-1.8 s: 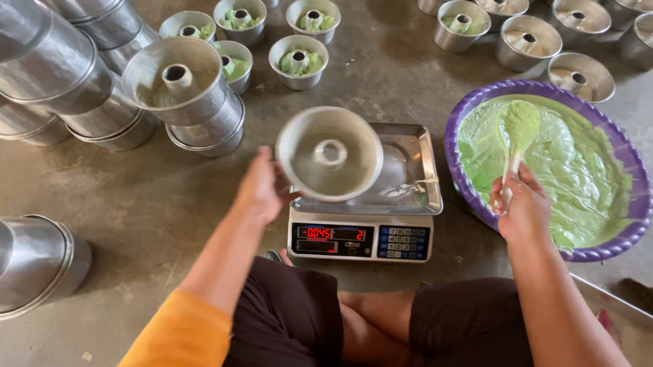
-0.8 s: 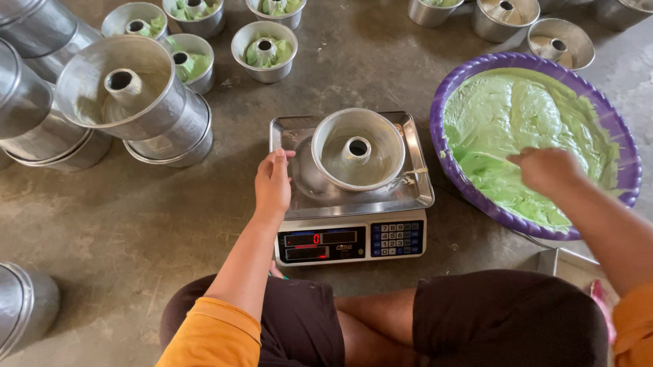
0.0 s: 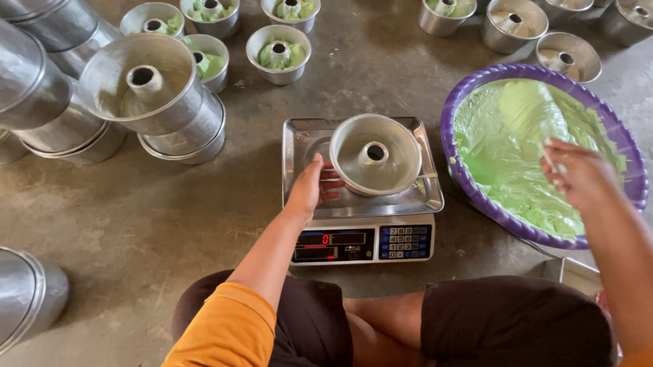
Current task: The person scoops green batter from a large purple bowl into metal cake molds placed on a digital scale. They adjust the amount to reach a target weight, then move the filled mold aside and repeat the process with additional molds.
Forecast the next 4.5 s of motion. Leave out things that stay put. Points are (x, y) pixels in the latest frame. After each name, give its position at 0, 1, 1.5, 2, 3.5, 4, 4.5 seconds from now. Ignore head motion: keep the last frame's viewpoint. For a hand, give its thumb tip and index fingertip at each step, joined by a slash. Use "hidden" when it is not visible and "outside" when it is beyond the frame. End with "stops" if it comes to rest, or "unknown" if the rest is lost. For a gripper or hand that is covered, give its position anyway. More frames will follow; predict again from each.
small metal tube cake mold: (374, 155) (379, 162) (359, 157) (366, 156) (366, 164) stops
white plastic spatula: (535, 124) (376, 179) (393, 152) (481, 156) (379, 172) (371, 175) (422, 123)
left hand: (317, 157)/(337, 166) (336, 170)/(343, 176) (323, 175)/(321, 174) (326, 166)/(326, 169) (311, 166)/(318, 174) (324, 166)/(328, 173) (319, 171)/(323, 181)
right hand: (547, 149)/(544, 140) (419, 199)/(403, 182) (419, 180)/(414, 166) (513, 161)/(499, 147) (419, 184)/(411, 182) (412, 196)/(395, 180) (449, 163)/(439, 152)

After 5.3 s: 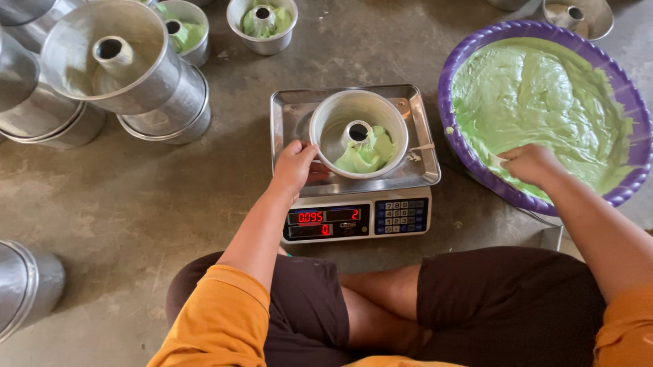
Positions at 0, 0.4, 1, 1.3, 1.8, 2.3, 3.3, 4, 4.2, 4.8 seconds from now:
white plastic spatula: (490, 158) (523, 123) (567, 112) (559, 113) (531, 109) (352, 146) (373, 109) (558, 180) (557, 189) (502, 131)
left hand: (316, 144)/(319, 148) (306, 136)/(310, 147) (314, 140)/(316, 148) (318, 155)/(322, 163) (303, 139)/(310, 147) (280, 129)/(287, 139) (289, 130)/(298, 135) (284, 130)/(295, 136) (288, 131)/(299, 137) (306, 140)/(311, 149)
right hand: (503, 163)/(497, 154) (546, 148)/(542, 143) (577, 146)/(582, 132) (569, 146)/(573, 134) (555, 145)/(555, 131) (391, 170)/(378, 155) (405, 145)/(394, 131) (587, 201)/(584, 190) (589, 210)/(582, 196) (541, 147)/(523, 133)

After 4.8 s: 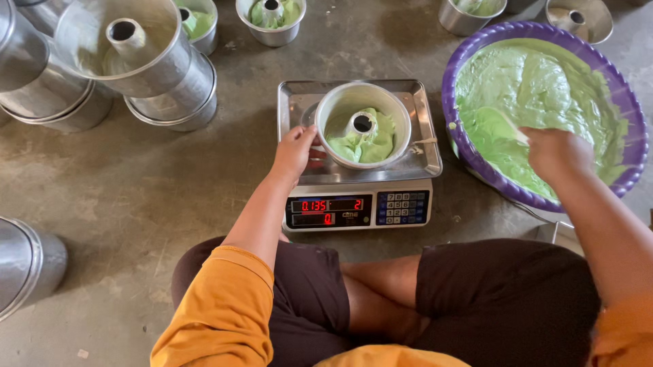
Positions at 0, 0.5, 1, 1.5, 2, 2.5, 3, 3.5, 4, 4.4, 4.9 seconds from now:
white plastic spatula: (503, 126) (497, 130) (491, 82) (356, 138) (477, 72) (569, 176) (559, 153) (488, 125) (492, 140) (491, 104) (562, 93)
left hand: (313, 128)/(317, 138) (320, 146)/(325, 157) (264, 114)/(273, 115) (254, 116)/(266, 116) (258, 116)/(273, 116) (261, 117)/(275, 119) (305, 121)/(308, 130) (311, 123)/(318, 134) (302, 126)/(312, 141) (292, 119)/(305, 130) (295, 119)/(305, 131)
right hand: (540, 143)/(523, 129) (517, 149)/(514, 138) (504, 131)/(500, 112) (393, 164)/(378, 146) (495, 127)/(490, 111) (591, 204)/(592, 188) (578, 181)/(581, 168) (517, 147)/(509, 135) (511, 156)/(504, 144) (515, 138)/(510, 125) (564, 131)/(565, 117)

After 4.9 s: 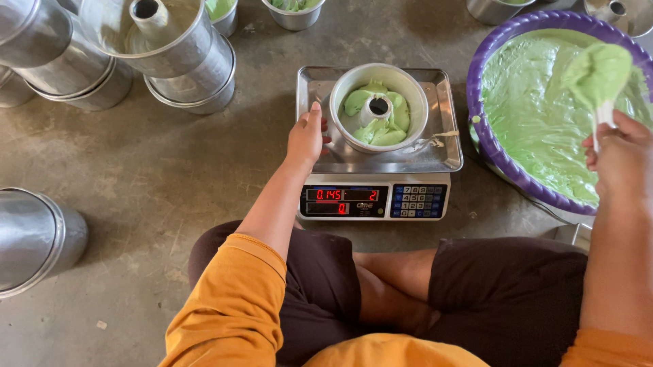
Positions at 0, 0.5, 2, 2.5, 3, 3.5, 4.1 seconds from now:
small metal tube cake mold: (379, 107) (379, 107) (379, 107) (375, 107) (272, 22) outside outside
white plastic spatula: (600, 87) (447, 81) (609, 42) (564, 183) (550, 181) (547, 174) (555, 176)
left hand: (315, 105)/(324, 118) (304, 100)/(318, 111) (298, 97)/(314, 107) (316, 98)/(337, 114) outside/(259, 10) outside (118, 33)/(118, 62)
right hand: (599, 127)/(601, 113) (468, 140)/(465, 113) (600, 138)/(594, 125) (593, 203)/(583, 183) (574, 200)/(571, 186) (562, 188)/(560, 173) (573, 193)/(572, 177)

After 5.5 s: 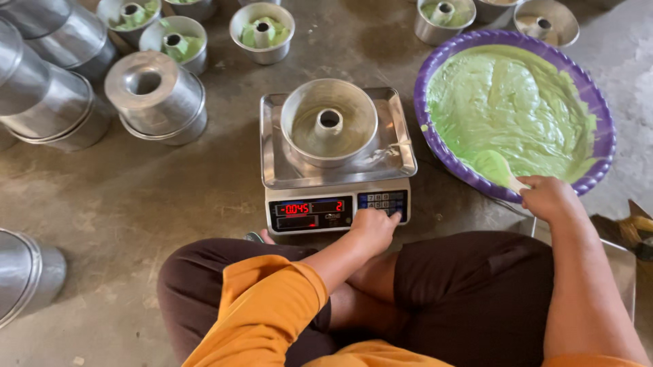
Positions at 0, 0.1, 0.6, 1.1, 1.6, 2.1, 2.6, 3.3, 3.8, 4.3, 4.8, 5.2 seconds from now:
white plastic spatula: (500, 171) (500, 172) (516, 158) (575, 160) (533, 162) (474, 167) (483, 128) (485, 109) (361, 95) (323, 129) (327, 131) (452, 63)
large purple batter bowl: (514, 115) (514, 115) (514, 115) (514, 115) (497, 116) (494, 113) (496, 116) (502, 113) stops
left hand: (387, 228)/(396, 214) (388, 229)/(396, 215) (391, 228)/(405, 207) (306, 135)/(299, 108) (274, 132)/(272, 121) (272, 124)/(273, 118) (455, 187)/(434, 159) (349, 153)/(351, 135) (267, 125)/(273, 123) (278, 130)/(283, 132) (284, 135)/(287, 138) (283, 136)/(285, 150)
right hand: (524, 194)/(517, 179) (524, 194)/(518, 179) (540, 181)/(541, 170) (562, 172)/(566, 172) (573, 183)/(564, 173) (495, 180)/(496, 177) (505, 147)/(496, 146) (508, 131)/(502, 132) (398, 108)/(399, 97) (361, 139)/(354, 131) (358, 141)/(356, 136) (468, 104)/(466, 99)

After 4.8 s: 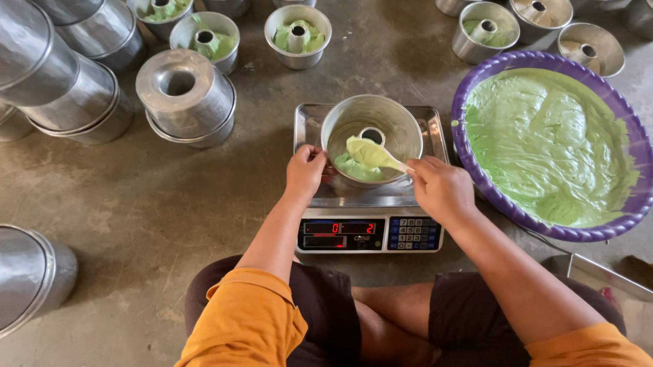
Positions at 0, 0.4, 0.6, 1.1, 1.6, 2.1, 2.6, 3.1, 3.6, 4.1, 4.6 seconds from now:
white plastic spatula: (377, 155) (513, 91) (522, 152) (502, 163) (560, 94) (375, 169) (388, 146) (541, 159) (502, 172) (549, 93) (379, 165)
left hand: (325, 152)/(326, 155) (323, 153)/(323, 167) (322, 146)/(322, 156) (324, 148)/(324, 152) (338, 166)/(339, 170) (318, 146)/(320, 154) (331, 149)/(331, 158) (315, 143)/(320, 160) (322, 144)/(326, 156) (333, 156)/(333, 162) (311, 142)/(317, 149)
right hand: (411, 170)/(410, 163) (527, 137)/(523, 131) (555, 170)/(544, 157) (524, 179)/(518, 174) (580, 129)/(576, 118) (415, 184)/(399, 170) (422, 171)/(416, 158) (574, 177)/(565, 166) (520, 188)/(518, 180) (567, 127)/(561, 116) (418, 183)/(404, 169)

